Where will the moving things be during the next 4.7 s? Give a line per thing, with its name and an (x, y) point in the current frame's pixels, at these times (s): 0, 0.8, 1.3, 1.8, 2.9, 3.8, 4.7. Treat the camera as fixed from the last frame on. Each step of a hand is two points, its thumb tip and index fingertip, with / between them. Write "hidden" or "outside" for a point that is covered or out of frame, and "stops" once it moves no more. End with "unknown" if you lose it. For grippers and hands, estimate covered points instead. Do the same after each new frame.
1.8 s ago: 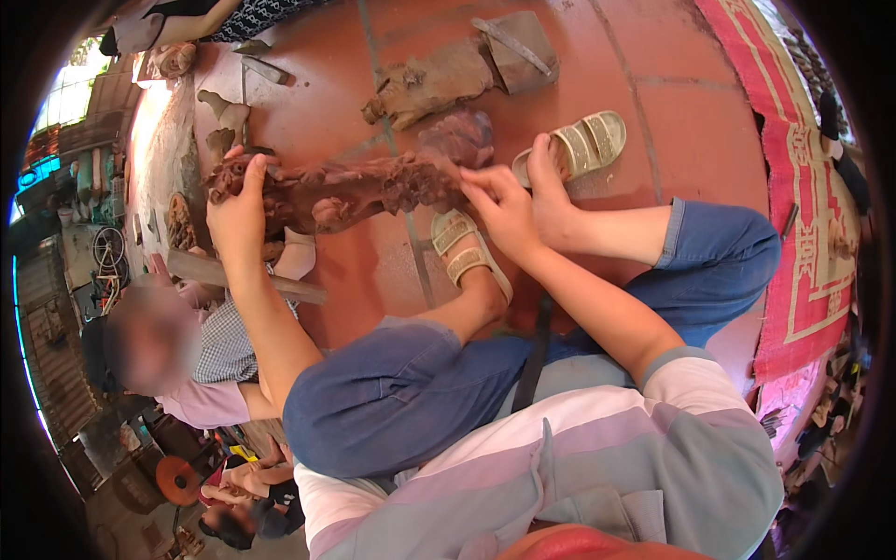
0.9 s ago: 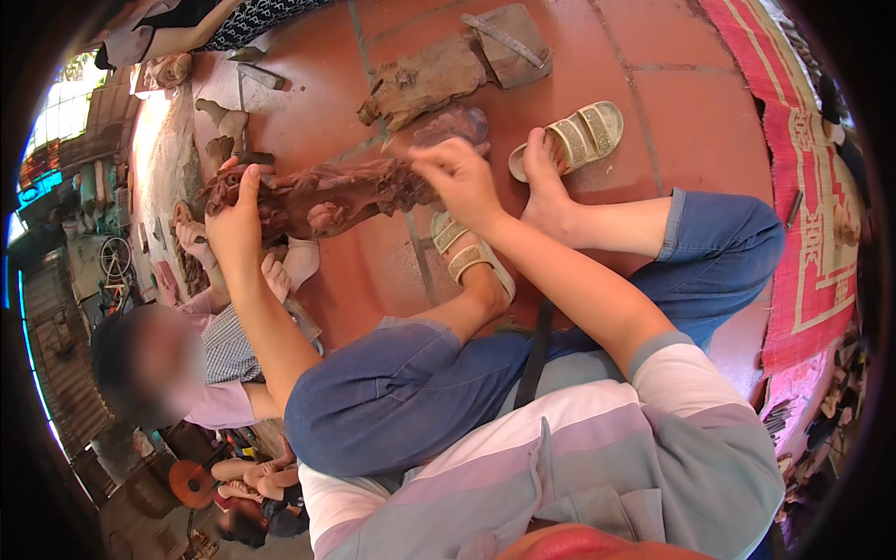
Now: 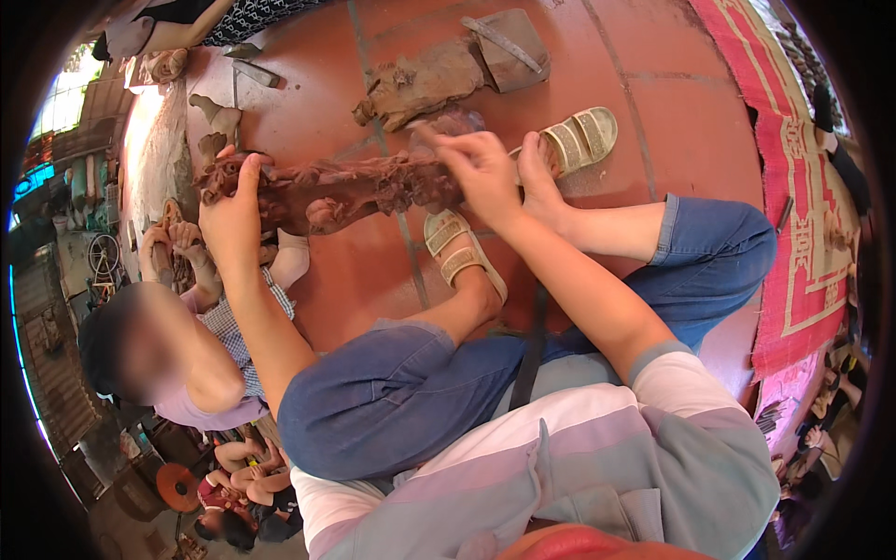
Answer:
reddish-brown carved wooden statue: (344, 190) (379, 190) (376, 180) (373, 188) (409, 202) (421, 166) (451, 133)
small rolled sandpaper stick: (428, 137) (549, 127) (554, 172) (530, 173) (425, 117) (430, 138) (460, 89)
left hand: (246, 169)/(241, 164) (266, 196)/(244, 161) (262, 156)/(249, 121) (261, 170)/(253, 138) (354, 154)/(353, 118) (454, 210)/(396, 170) (427, 150)/(421, 128)
right hand: (444, 154)/(444, 143) (556, 142)/(549, 130) (582, 166)/(582, 152) (563, 205)/(538, 173) (428, 193)/(429, 113) (416, 189)/(408, 120) (426, 123)/(458, 112)

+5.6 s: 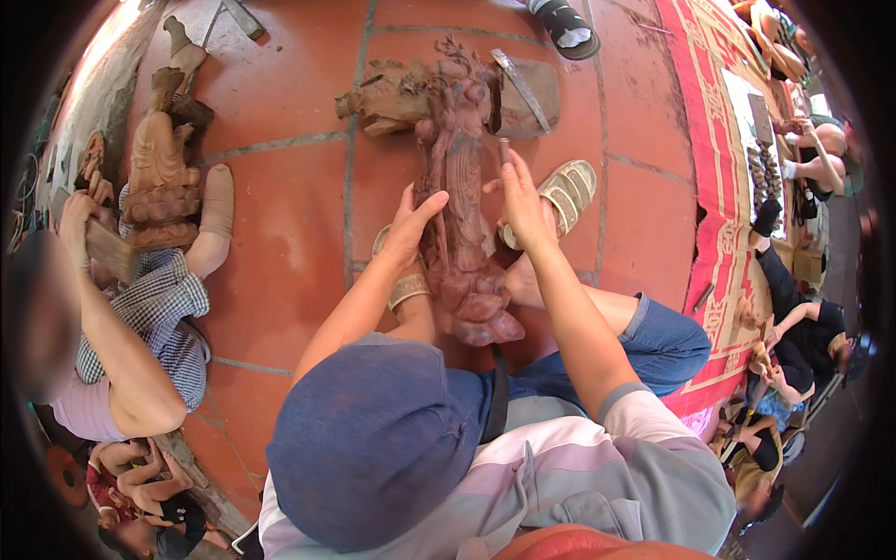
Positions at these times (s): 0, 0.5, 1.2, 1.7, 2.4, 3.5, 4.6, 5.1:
small rolled sandpaper stick: (505, 154) (492, 185) (457, 195) (461, 161) (459, 157) (464, 191) stops
left hand: (443, 193)/(429, 180) (461, 240)/(421, 198) (457, 248)/(423, 211) (462, 244)/(427, 206) (459, 262)/(425, 209) stops
right hand: (506, 164)/(506, 155) (486, 191)/(487, 169) (458, 196)/(467, 197) (459, 168)/(471, 169) (457, 162)/(471, 164) (461, 192)/(475, 194) (460, 203)/(466, 198) (477, 207)/(474, 192)

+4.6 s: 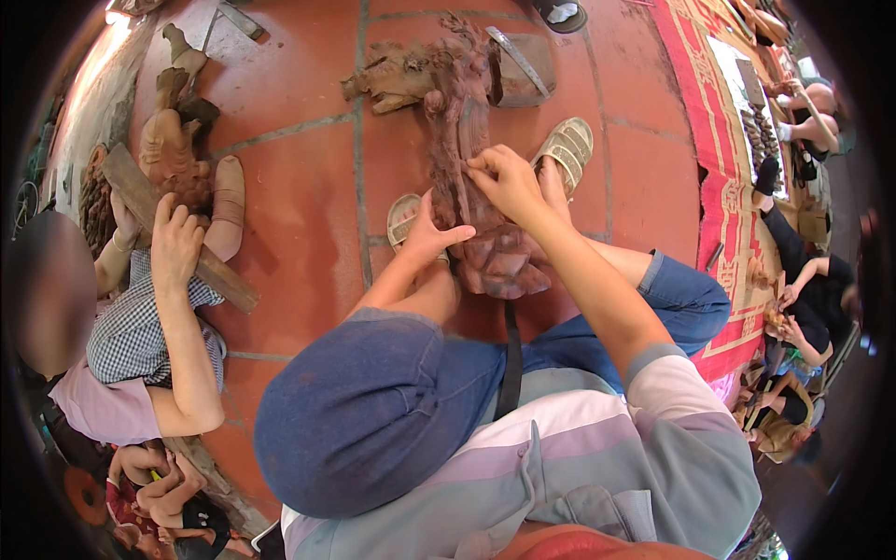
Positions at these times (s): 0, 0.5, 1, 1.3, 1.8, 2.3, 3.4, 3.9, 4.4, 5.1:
small rolled sandpaper stick: (472, 165) (472, 162) (462, 133) (462, 140) (470, 178) (455, 155) (468, 181) (503, 210) (470, 165) (458, 169)
right hand: (471, 170)/(476, 166) (488, 172)/(483, 159) (468, 140)/(470, 138) (469, 147)/(472, 144) (478, 187)/(476, 183) (475, 176)/(463, 161) (498, 216)/(474, 184) (517, 212)/(503, 196) (492, 185)/(480, 170) (480, 186)/(469, 175)

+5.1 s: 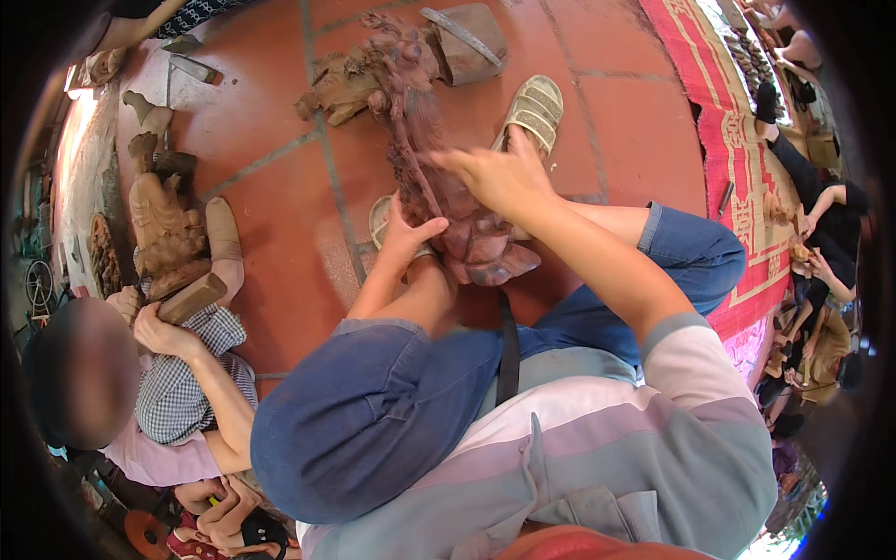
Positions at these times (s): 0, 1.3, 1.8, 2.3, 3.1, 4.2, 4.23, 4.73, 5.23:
small rolled sandpaper stick: (430, 158) (420, 127) (438, 167) (432, 154) (421, 125) (424, 104) (424, 96) (426, 113) (434, 151)
right hand: (455, 171)/(442, 162) (439, 142)/(423, 129) (472, 178)/(455, 166) (459, 168)/(441, 154) (451, 141)/(426, 126) (446, 117)/(438, 107) (445, 118)/(436, 107) (446, 126)/(438, 118) (452, 153)/(442, 143)

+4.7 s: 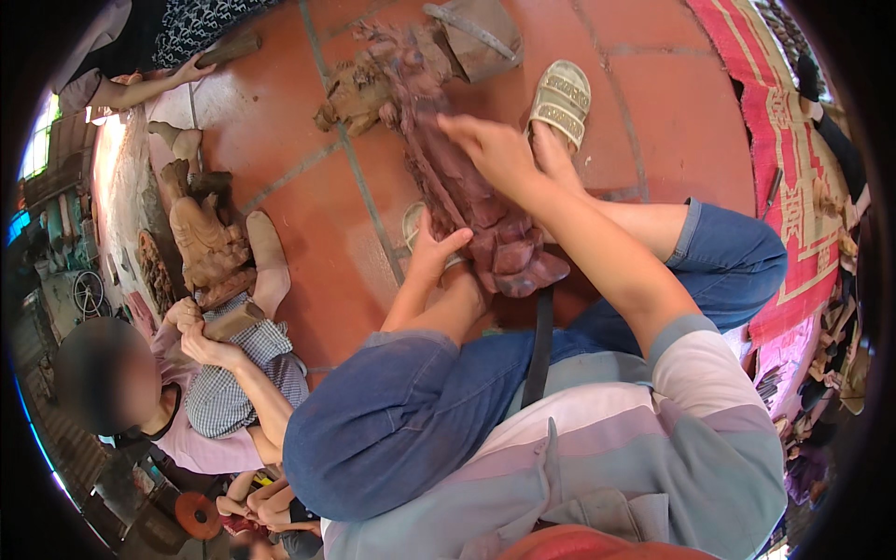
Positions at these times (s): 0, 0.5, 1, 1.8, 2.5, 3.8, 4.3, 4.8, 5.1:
small rolled sandpaper stick: (435, 122) (449, 160) (445, 153) (446, 162) (436, 139) (433, 130) (456, 163) (437, 143) (446, 159)
right hand: (457, 134)/(449, 125) (467, 160)/(457, 151) (460, 151)/(451, 144) (457, 157)/(450, 152) (454, 148)/(447, 141) (445, 135)/(441, 127) (464, 158)/(457, 149) (455, 152)/(445, 141) (456, 157)/(449, 149)

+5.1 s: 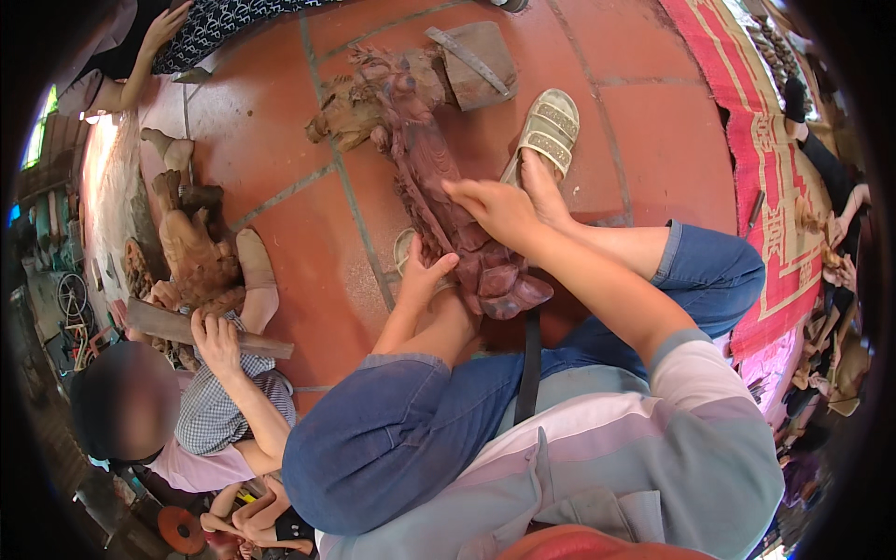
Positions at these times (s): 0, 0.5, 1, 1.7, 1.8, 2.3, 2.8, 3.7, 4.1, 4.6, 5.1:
small rolled sandpaper stick: (441, 186) (445, 186) (427, 147) (451, 193) (441, 168) (417, 125) (420, 117) (424, 117) (423, 116) (441, 154) (449, 174)
right hand: (450, 185)/(444, 176) (455, 186)/(449, 179) (447, 161)/(440, 156) (463, 187)/(455, 179) (457, 178)/(451, 170) (437, 144)/(434, 137) (440, 139)/(436, 132) (442, 138)/(439, 132) (443, 138)/(440, 133) (454, 161)/(449, 153) (460, 174)/(454, 166)

